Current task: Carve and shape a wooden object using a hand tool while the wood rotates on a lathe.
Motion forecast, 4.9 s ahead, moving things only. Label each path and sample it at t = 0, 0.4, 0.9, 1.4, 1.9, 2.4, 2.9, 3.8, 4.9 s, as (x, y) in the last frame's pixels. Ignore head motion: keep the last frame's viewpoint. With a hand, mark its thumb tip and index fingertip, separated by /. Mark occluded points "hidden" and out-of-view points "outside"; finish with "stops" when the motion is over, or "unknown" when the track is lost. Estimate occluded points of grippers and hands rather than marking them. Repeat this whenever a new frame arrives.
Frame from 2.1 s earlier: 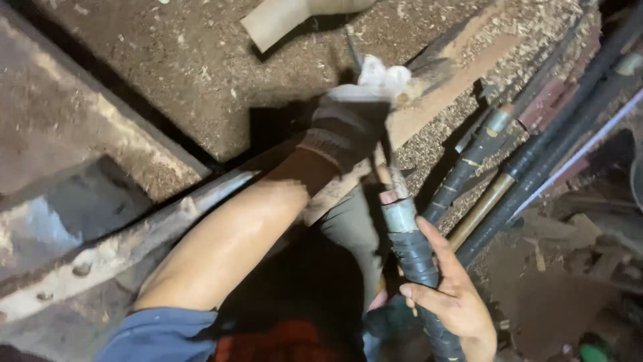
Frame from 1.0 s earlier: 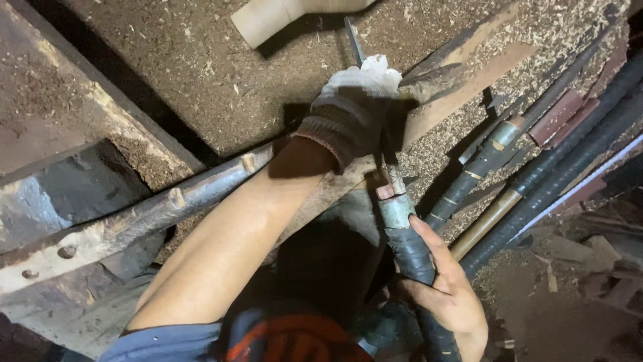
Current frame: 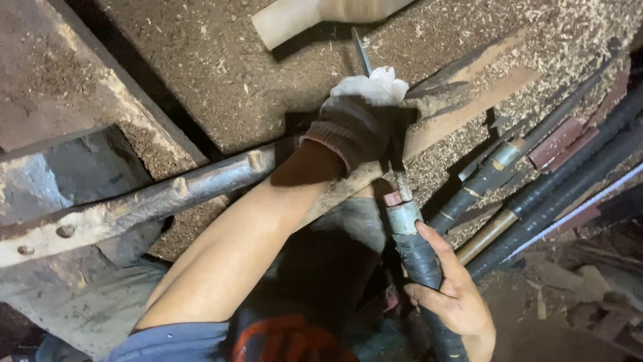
long turning chisel with black wrapped handle: (404, 202) (405, 201) (397, 203) (387, 205) (396, 203) (422, 198) (417, 197) (392, 206) (414, 198)
left hand: (411, 117)/(398, 109) (411, 126)/(411, 115) (408, 102)/(401, 95) (397, 111)/(405, 98) (403, 107)/(403, 98) (404, 118)/(404, 104) (407, 122)/(402, 106) (406, 118)/(408, 108) (411, 132)/(403, 109)
right hand: (410, 294)/(418, 227) (414, 294)/(420, 226) (390, 296)/(411, 229) (372, 295)/(397, 234) (389, 293)/(406, 231) (432, 286)/(438, 223) (431, 282)/(432, 223) (375, 298)/(400, 236) (421, 286)/(427, 225)

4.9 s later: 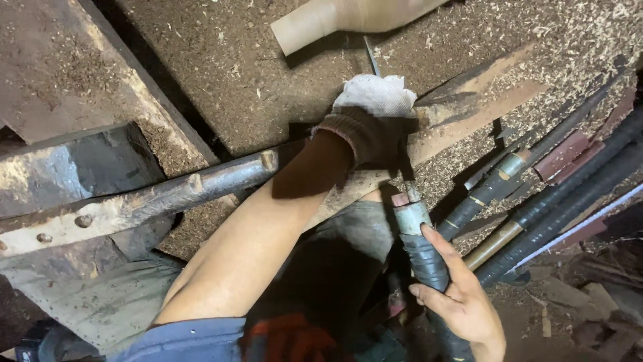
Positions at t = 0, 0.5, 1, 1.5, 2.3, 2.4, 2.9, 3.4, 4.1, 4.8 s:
left hand: (410, 136)/(402, 114) (406, 138)/(404, 120) (423, 135)/(408, 125) (401, 117)/(395, 113) (421, 126)/(422, 105) (410, 137)/(411, 111) (411, 127)/(407, 114) (430, 138)/(439, 126) (389, 135)/(394, 115) (358, 125)/(357, 108)
right hand: (416, 293)/(424, 231) (384, 297)/(409, 236) (402, 296)/(419, 234) (430, 297)/(436, 234) (398, 293)/(418, 235) (396, 292)/(417, 235) (408, 293)/(421, 236) (396, 291)/(416, 233) (417, 289)/(424, 229) (426, 284)/(430, 218)

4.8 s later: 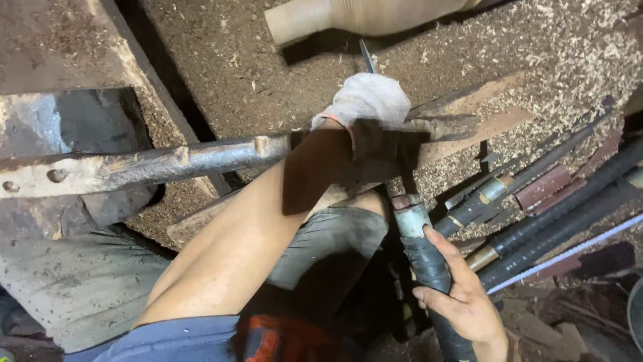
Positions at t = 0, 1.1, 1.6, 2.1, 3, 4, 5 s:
long turning chisel with black wrapped handle: (411, 205) (405, 211) (398, 247) (388, 245) (399, 209) (377, 215) (387, 216)
left hand: (364, 135)/(364, 119) (441, 120)/(436, 107) (383, 39)/outside (322, 42)/outside (355, 108)/(358, 86) (367, 108)/(382, 90) (355, 115)/(366, 86)
right hand: (418, 297)/(427, 233) (381, 290)/(412, 236) (405, 313)/(404, 278) (386, 328)/(404, 281) (430, 318)/(417, 243) (381, 310)/(387, 250) (410, 318)/(400, 244)

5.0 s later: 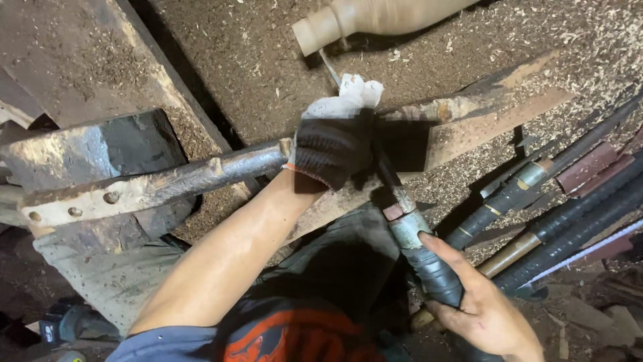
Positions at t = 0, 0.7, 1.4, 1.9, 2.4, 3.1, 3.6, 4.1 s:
left hand: (368, 114)/(377, 85) (371, 126)/(371, 117) (364, 119)/(368, 95) (369, 121)/(378, 91) (374, 123)/(386, 90) (369, 124)/(377, 99) (370, 124)/(373, 104) (373, 123)/(374, 93)
right hand: (434, 311)/(420, 239) (403, 305)/(411, 247) (451, 312)/(431, 243) (420, 308)/(417, 249) (399, 310)/(407, 249) (414, 315)/(411, 250) (407, 308)/(413, 248) (443, 312)/(433, 245)

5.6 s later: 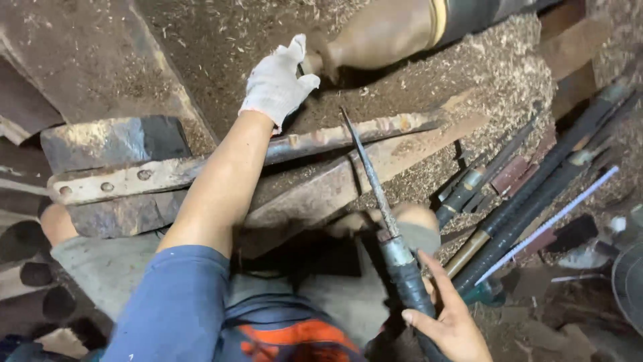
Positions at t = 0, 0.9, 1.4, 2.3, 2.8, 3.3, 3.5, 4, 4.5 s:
long turning chisel with black wrapped handle: (393, 237) (393, 211) (398, 217) (381, 224) (396, 216) (397, 214) (394, 215) (383, 223) (382, 221)
left hand: (315, 79)/(301, 32) (350, 142)/(348, 121) (351, 145)/(351, 125) (349, 140)/(355, 120) (352, 144)/(349, 131) (349, 148)/(346, 139) stops
right hand: (405, 315)/(422, 252) (442, 299)/(419, 230) (446, 305)/(426, 238) (403, 312)/(404, 247) (442, 306)/(427, 240) (439, 297)/(422, 231) (434, 300)/(419, 233) (415, 312)/(408, 245) (410, 310)/(405, 245)

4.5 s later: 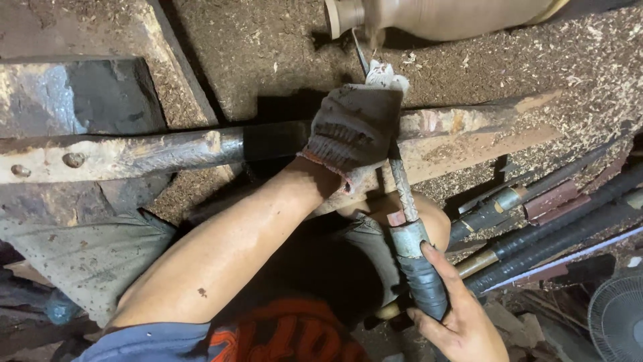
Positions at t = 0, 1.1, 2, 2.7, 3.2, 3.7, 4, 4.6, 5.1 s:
long turning chisel with black wrapped handle: (408, 221) (429, 214) (411, 220) (399, 224) (409, 219) (400, 224) (415, 221) (428, 214) (428, 214)
left hand: (391, 121)/(392, 109) (401, 118)/(391, 106) (396, 117)/(395, 98) (390, 119)/(390, 102) (394, 118)/(387, 107) (390, 117)/(393, 102) (392, 117)/(388, 108) (394, 114)/(380, 117) (396, 116)/(381, 119)
right hand: (414, 319)/(425, 250) (456, 316)/(449, 241) (426, 318)/(434, 250) (411, 320)/(417, 253) (428, 318)/(430, 250) (404, 322)/(416, 254) (430, 324)/(435, 254) (461, 314)/(451, 242) (457, 310)/(449, 242)

